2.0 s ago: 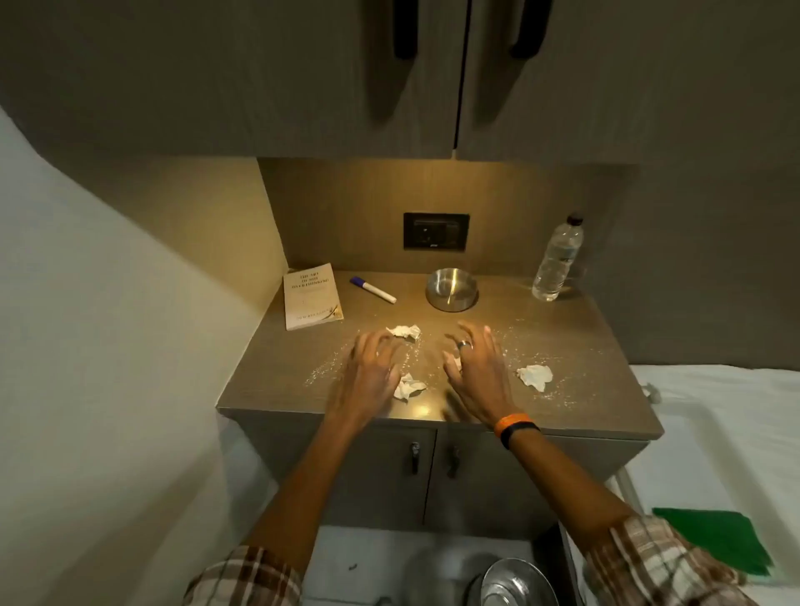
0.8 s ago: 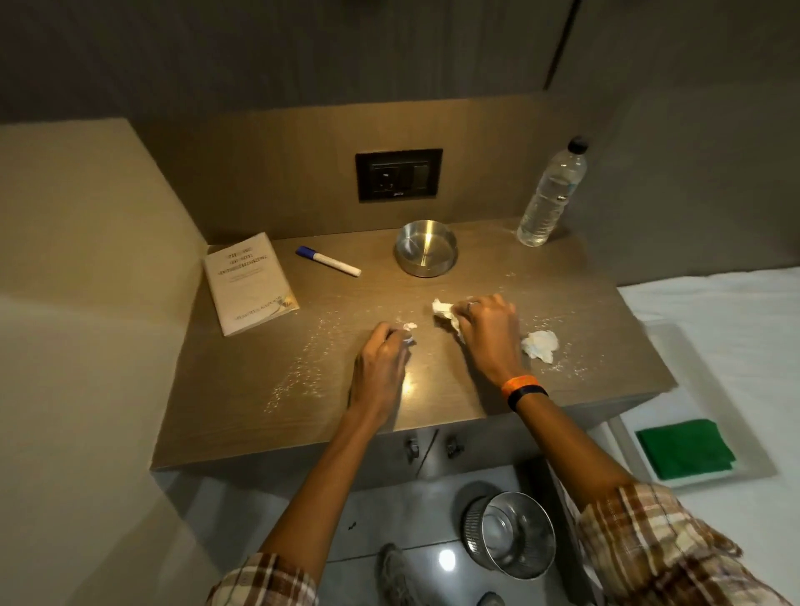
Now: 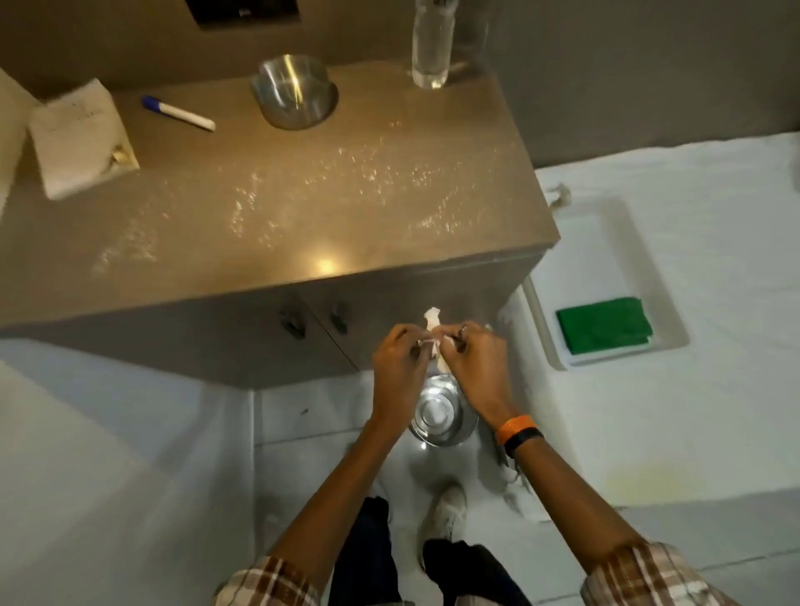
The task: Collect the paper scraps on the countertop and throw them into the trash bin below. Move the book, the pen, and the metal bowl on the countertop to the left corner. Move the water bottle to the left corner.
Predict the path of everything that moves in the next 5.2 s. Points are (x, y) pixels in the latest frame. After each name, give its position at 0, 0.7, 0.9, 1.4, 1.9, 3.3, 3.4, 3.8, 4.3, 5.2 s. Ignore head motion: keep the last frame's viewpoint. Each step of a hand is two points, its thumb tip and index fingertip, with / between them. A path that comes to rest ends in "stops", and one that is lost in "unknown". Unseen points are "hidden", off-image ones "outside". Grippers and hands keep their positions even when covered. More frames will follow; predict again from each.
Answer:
white marker pen with blue cap: (179, 114) (179, 114) (179, 114) (179, 114) (179, 114) (168, 102) (177, 95) (56, 86) outside (3, 129)
small metal bowl: (294, 91) (294, 91) (294, 91) (294, 91) (294, 91) (284, 83) (267, 84) (103, 86) (38, 92) (42, 94)
left hand: (428, 343)/(430, 339) (440, 408)/(438, 393) (452, 401)/(440, 373) (346, 270)/(300, 211) (114, 220)/(70, 174) (191, 109)/(187, 111) (174, 111)/(178, 116) (49, 111)/(62, 115) (13, 140)/(12, 118) (341, 120)/(314, 83)
right hand: (443, 340)/(433, 336) (458, 407)/(456, 402) (463, 389)/(463, 369) (352, 256)/(371, 186) (123, 194)/(141, 155) (274, 121)/(300, 127) (257, 122)/(282, 129) (105, 121)/(131, 124) (62, 121)/(79, 125) (385, 78)/(436, 66)

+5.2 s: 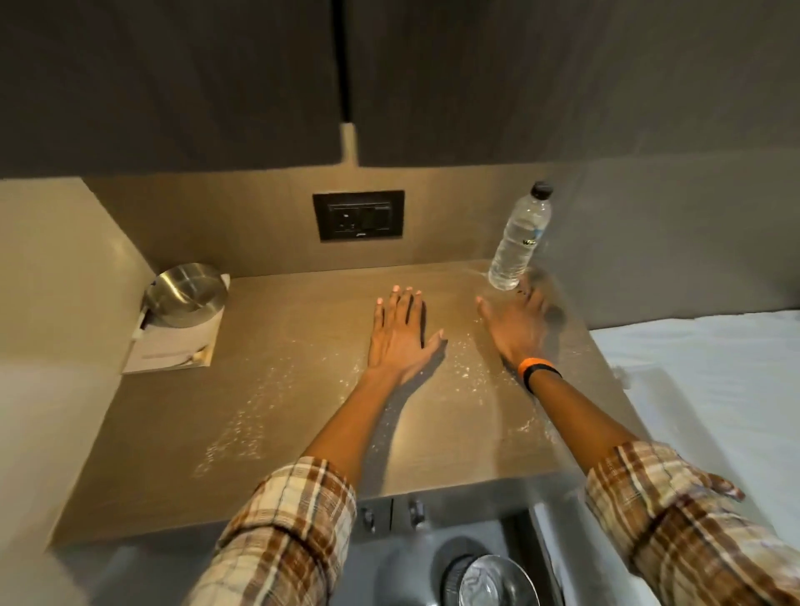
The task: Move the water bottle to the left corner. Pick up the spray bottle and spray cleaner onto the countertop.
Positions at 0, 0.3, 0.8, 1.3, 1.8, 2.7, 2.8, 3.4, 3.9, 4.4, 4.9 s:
clear water bottle with black cap: (520, 239) (519, 236) (393, 254) (247, 251) (240, 253) stops
clear spray bottle: (617, 390) (617, 390) (617, 390) (617, 390) (617, 390) (617, 390) (612, 392) (703, 343) (402, 481) (316, 406) (448, 532)
left hand: (441, 330)/(414, 294) (431, 324)/(405, 291) (323, 348)/(294, 315) (265, 362)/(239, 331) (310, 353)/(286, 318) (603, 358)/(570, 316) (602, 357)/(567, 316) (576, 344)/(531, 305) (235, 408)/(207, 377) (190, 415)/(194, 382) (332, 353)/(318, 320)
right hand: (480, 299)/(519, 287) (495, 273)/(514, 262) (371, 292)/(394, 279) (232, 292)/(265, 268) (306, 310)/(340, 275) (618, 377)/(636, 361) (615, 384)/(626, 369) (685, 279)/(693, 317) (351, 393)/(351, 426) (308, 314)/(306, 348) (423, 409)/(425, 450)

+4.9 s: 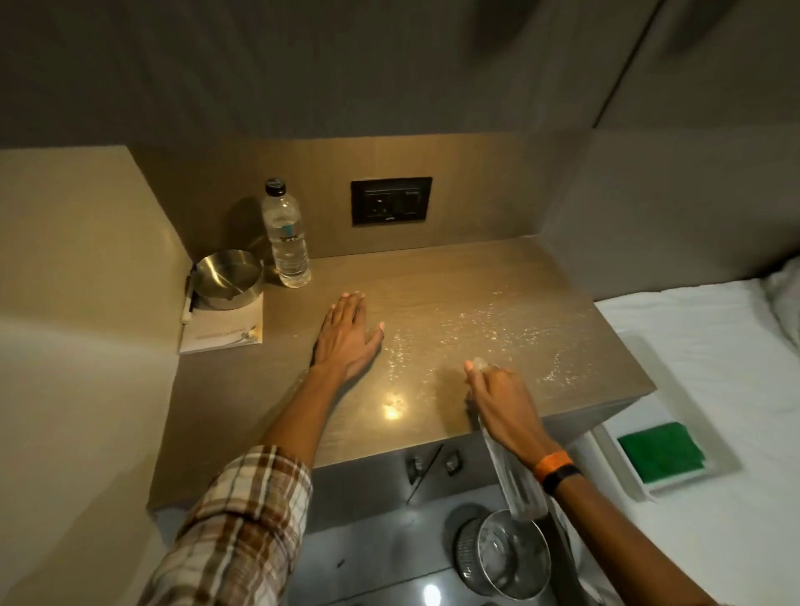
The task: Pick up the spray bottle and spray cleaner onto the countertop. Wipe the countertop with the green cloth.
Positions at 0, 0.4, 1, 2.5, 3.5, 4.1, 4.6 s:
clear spray bottle: (510, 456) (563, 337) (688, 434) (607, 341) stops
green cloth: (661, 451) (661, 451) (661, 451) (661, 451) (731, 372) (591, 362) (559, 287)
left hand: (383, 323)/(362, 296) (450, 314)/(426, 293) (562, 309)/(533, 284) (714, 404)/(691, 367) (697, 366)/(703, 359) (545, 344)/(530, 323) (443, 285)/(427, 262)
right hand: (477, 361)/(477, 397) (560, 259)/(553, 293) (667, 350)/(664, 383) (682, 411)/(699, 399) (753, 354)/(743, 358) (578, 341)/(597, 322) (532, 275)/(552, 262)

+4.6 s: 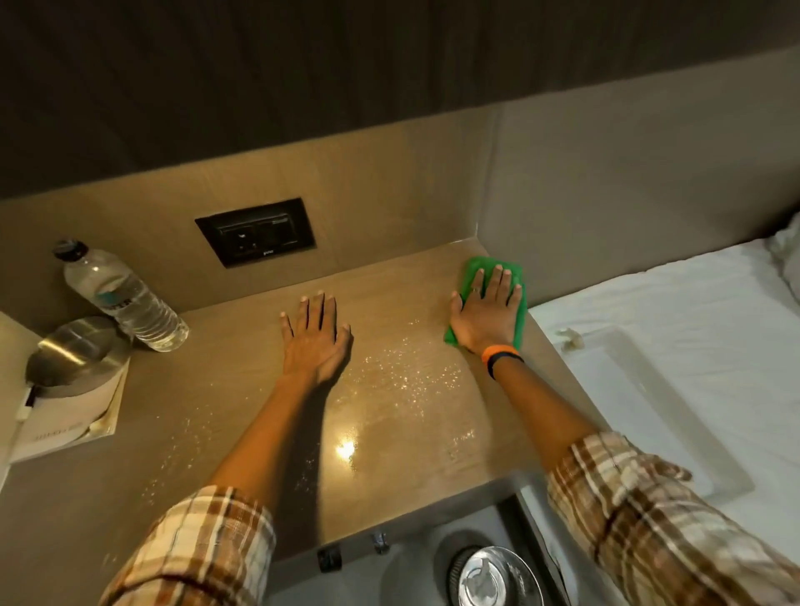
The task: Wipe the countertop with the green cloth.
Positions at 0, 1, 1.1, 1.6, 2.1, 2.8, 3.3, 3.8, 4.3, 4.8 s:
green cloth: (488, 304) (412, 370) (418, 370) (317, 332) (372, 455) (283, 379) (244, 439) (171, 408) (65, 573) (39, 568)
left hand: (345, 322)/(327, 295) (404, 342)/(394, 310) (451, 366)/(446, 330) (335, 315)/(312, 293) (406, 441)/(391, 395) (56, 502)/(59, 460) (52, 504)/(52, 457) (58, 498)/(53, 458) (52, 500)/(60, 455) (38, 525)/(49, 483)
right hand: (455, 293)/(481, 272) (423, 353)/(440, 318) (467, 358)/(480, 326) (435, 381)/(472, 342) (443, 381)/(471, 346) (262, 369)/(279, 333) (263, 435)/(257, 391) (163, 417)/(179, 371) outside/(38, 549) (120, 554)/(108, 516)

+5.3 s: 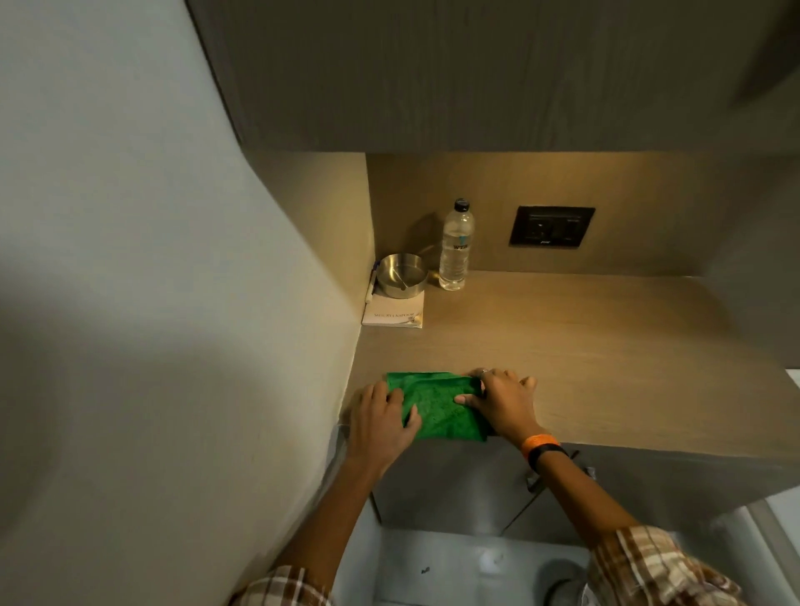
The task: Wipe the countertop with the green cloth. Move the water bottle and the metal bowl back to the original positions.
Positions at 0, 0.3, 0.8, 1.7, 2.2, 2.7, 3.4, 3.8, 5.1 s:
clear water bottle with black cap: (456, 246) (456, 246) (456, 246) (456, 246) (456, 246) (456, 246) (453, 244) (482, 247) (668, 264)
green cloth: (436, 405) (517, 421) (761, 445) outside outside stops
left hand: (412, 414)/(394, 411) (507, 414)/(488, 388) (773, 424)/(746, 420) outside outside (640, 334)/(605, 288) (473, 343)/(448, 315) (491, 344)/(463, 314) (556, 348)/(520, 315)
right hand: (455, 395)/(468, 375) (553, 415)/(585, 421) outside outside outside (654, 344)/(681, 294) (439, 286)/(460, 265) (465, 276)/(482, 270) (582, 307)/(612, 283)

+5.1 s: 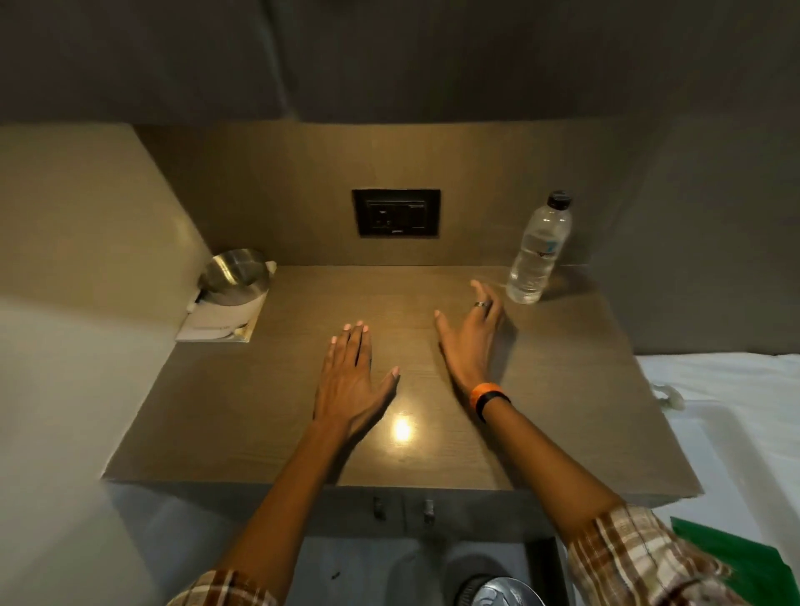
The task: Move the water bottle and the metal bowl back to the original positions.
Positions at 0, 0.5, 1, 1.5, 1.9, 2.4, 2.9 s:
white marker pen with blue cap: (196, 300) (196, 300) (196, 300) (196, 300) (196, 300) (200, 280) (315, 290)
small metal bowl: (235, 276) (232, 276) (368, 281) (417, 284) stops
left hand: (389, 367)/(356, 326) (276, 377)/(251, 344) (349, 362)/(328, 320) (376, 355)/(350, 316) (245, 369)/(207, 330) (221, 368)/(189, 336) (300, 364)/(280, 318)
right hand: (427, 314)/(463, 284) (232, 303)/(245, 293) (356, 308)/(382, 315) (396, 317)/(431, 302) (250, 321)/(270, 306) (196, 301)/(202, 296) (312, 317)/(314, 312)

